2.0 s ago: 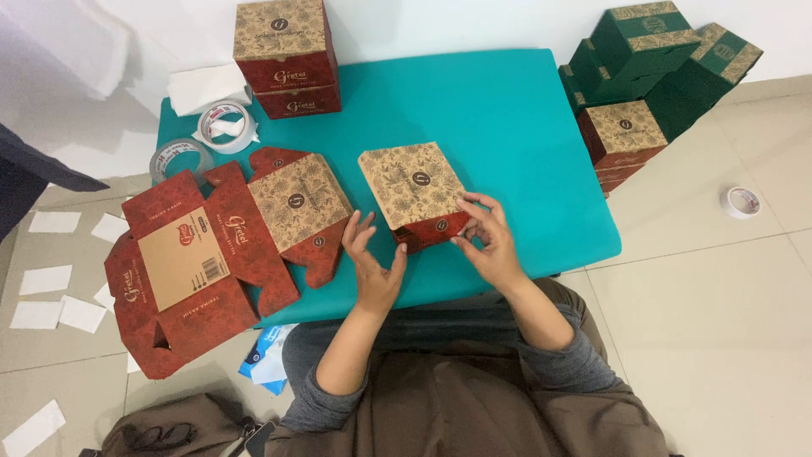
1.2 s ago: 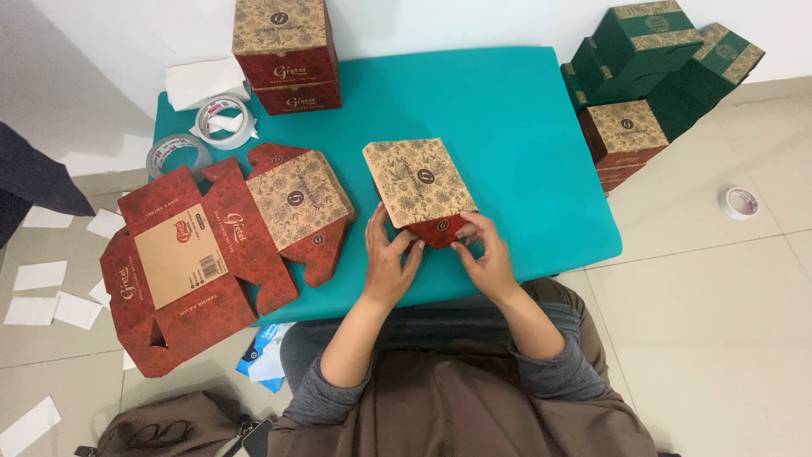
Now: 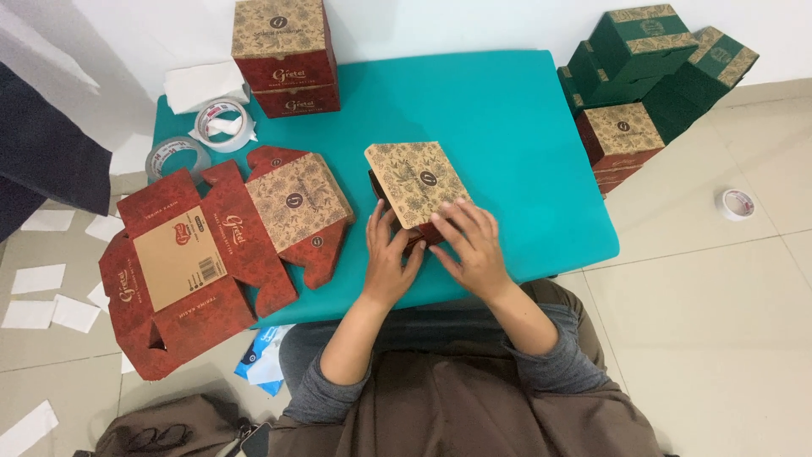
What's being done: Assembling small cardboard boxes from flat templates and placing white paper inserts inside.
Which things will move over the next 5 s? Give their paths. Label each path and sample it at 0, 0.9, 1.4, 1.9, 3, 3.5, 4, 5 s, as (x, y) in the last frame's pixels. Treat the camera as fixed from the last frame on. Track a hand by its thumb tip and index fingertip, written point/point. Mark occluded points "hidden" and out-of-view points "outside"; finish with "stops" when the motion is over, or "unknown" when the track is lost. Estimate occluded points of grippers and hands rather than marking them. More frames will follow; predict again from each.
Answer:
red cardboard box with floral tan lid: (417, 192) (420, 199) (434, 201) (438, 200) (440, 192) (441, 189) (442, 190) (430, 204)
left hand: (422, 239)/(418, 235) (382, 234)/(371, 210) (386, 260)/(388, 249) (384, 236)/(373, 214) (389, 226)/(381, 202) (395, 227)/(394, 203) (397, 229)/(394, 204) (382, 234)/(387, 198)
right hand: (429, 245)/(429, 215) (465, 208)/(479, 169) (521, 186)/(514, 179) (419, 259)/(427, 237) (432, 236)/(446, 242) (434, 232)/(446, 235) (435, 244)/(449, 231) (504, 209)/(505, 189)

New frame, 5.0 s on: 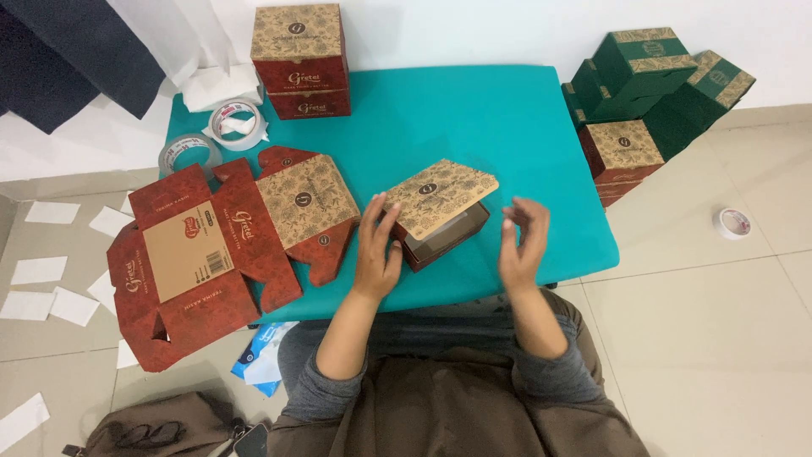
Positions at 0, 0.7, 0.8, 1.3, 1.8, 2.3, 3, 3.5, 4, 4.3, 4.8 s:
left hand: (392, 236)/(400, 201) (395, 240)/(402, 212) (394, 239)/(404, 213) (427, 265)/(422, 225) (429, 261)/(422, 228) (421, 246)/(420, 225) (403, 238)/(416, 214) (417, 241)/(414, 203) (417, 238)/(420, 216) (415, 237)/(423, 216) (418, 242)/(425, 222)
right hand: (512, 217)/(514, 198) (489, 207)/(483, 172) (489, 209)/(482, 174) (484, 211)/(502, 174) (482, 218)/(481, 193) (484, 215)/(489, 183) (481, 219)/(486, 196) (481, 234)/(482, 192) (483, 221)/(475, 201) (482, 224)/(475, 204) (486, 229)/(474, 205)

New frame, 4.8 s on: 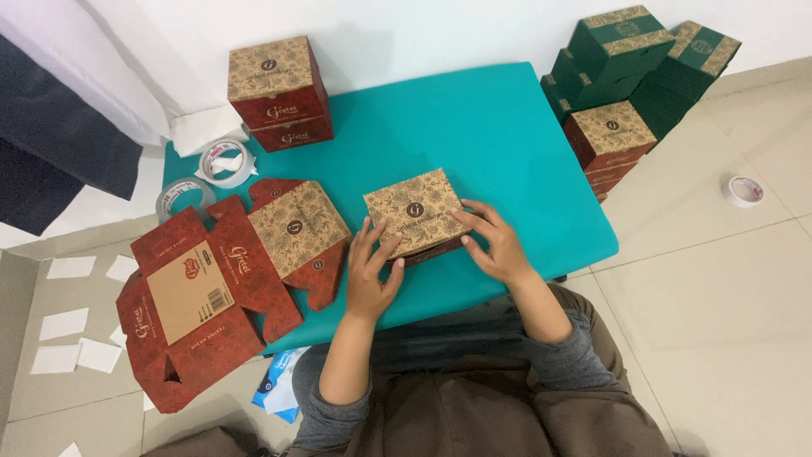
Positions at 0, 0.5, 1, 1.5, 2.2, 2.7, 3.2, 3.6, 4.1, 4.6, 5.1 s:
red cardboard box with floral tan lid: (417, 217) (414, 219) (413, 218) (387, 197) (242, 46) (239, 28) (244, 56) stops
left hand: (400, 255)/(403, 234) (410, 262)/(400, 228) (411, 258)/(387, 212) (389, 236)/(341, 197) (236, 73)/(201, 47) (222, 61)/(207, 52) (210, 160)/(179, 123) (249, 304)/(209, 286) (270, 327)/(227, 298) (250, 319)/(250, 293) (252, 310)/(253, 297)
right hand: (465, 233)/(450, 211) (451, 243)/(443, 208) (437, 232)/(444, 190) (409, 226)/(428, 177) (262, 66)/(286, 23) (266, 45)/(285, 18) (290, 160)/(277, 127) (287, 291)/(271, 239) (304, 314)/(283, 258) (298, 300)/(286, 279) (296, 290)/(295, 284)

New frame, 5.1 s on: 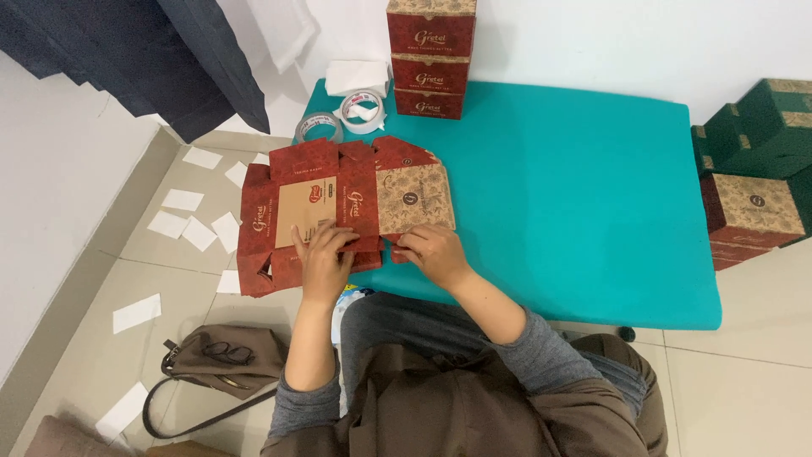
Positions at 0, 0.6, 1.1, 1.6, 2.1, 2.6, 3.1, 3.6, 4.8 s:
flat red and tan cardboard box template: (345, 208) (335, 209) (341, 251) (524, 214) (549, 195) (541, 200) stops
left hand: (351, 251)/(358, 240) (342, 250)/(331, 222) (361, 323)/(319, 289) (492, 250)/(492, 163) (519, 188)/(493, 180) (496, 198)/(486, 165) (497, 266)/(496, 242) (496, 285)/(493, 259) (540, 317)/(555, 285)
right hand: (400, 249)/(401, 243) (383, 223)/(385, 225) (426, 243)/(428, 236) (678, 194)/(695, 196) (626, 119)/(617, 96) (563, 257)/(577, 230) (593, 280)/(626, 256) (614, 284)/(653, 258) (547, 316)/(560, 281)

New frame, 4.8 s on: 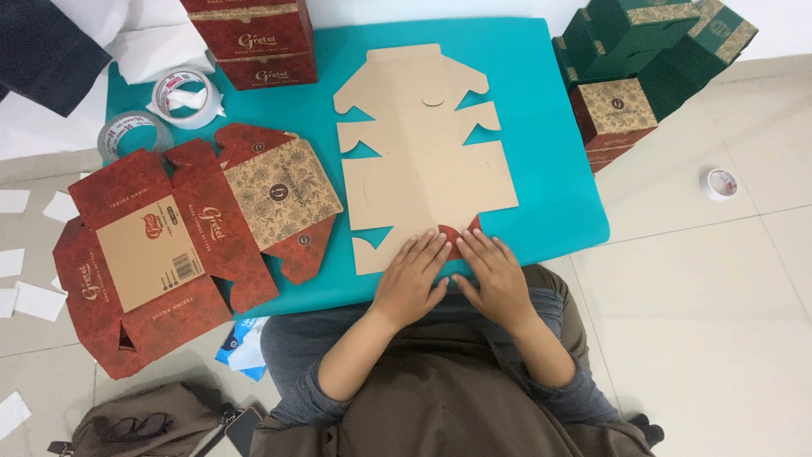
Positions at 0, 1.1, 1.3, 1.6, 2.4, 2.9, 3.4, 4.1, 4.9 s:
flat red and tan cardboard box template: (421, 157) (423, 155) (421, 153) (419, 154) (421, 155) (425, 156) (421, 172) stops
left hand: (447, 279)/(452, 243) (444, 293)/(432, 239) (448, 294)/(435, 242) (435, 272)/(414, 222) (404, 278)/(399, 245) (403, 284)/(393, 242) (385, 263)/(389, 256) (432, 281)/(419, 229) (429, 241)/(425, 199)
right hand: (454, 276)/(456, 237) (428, 276)/(446, 228) (430, 278)/(440, 231) (429, 278)/(434, 234) (462, 279)/(468, 227) (476, 273)/(475, 235) (490, 239)/(484, 231) (421, 268)/(422, 224) (450, 230)/(464, 194)

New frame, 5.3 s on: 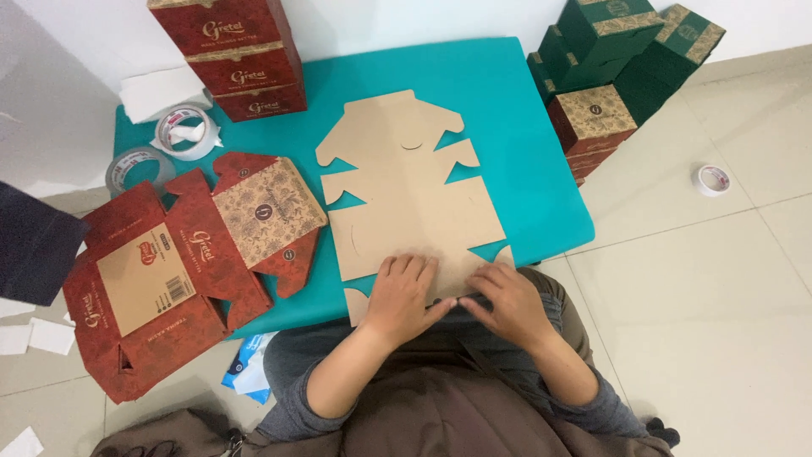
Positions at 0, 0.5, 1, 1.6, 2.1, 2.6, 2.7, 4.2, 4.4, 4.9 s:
flat red and tan cardboard box template: (407, 203) (408, 202) (404, 200) (399, 201) (398, 202) (410, 200) (409, 200) (410, 197) (418, 184) (432, 187)
left hand: (454, 301)/(436, 260) (447, 307)/(444, 254) (454, 296)/(438, 244) (446, 294)/(434, 242) (373, 299)/(347, 261) (378, 293)/(356, 248) (392, 296)/(372, 242) (390, 212)/(378, 176) (357, 215)/(359, 177) (417, 241)/(418, 214)
right hand: (464, 301)/(468, 284) (491, 239)/(498, 209) (448, 278)/(439, 241) (442, 278)/(438, 239) (463, 237)/(478, 199) (438, 267)/(434, 235) (429, 274)/(424, 237) (455, 146)/(460, 124) (475, 137)/(477, 121) (482, 141)/(479, 130)

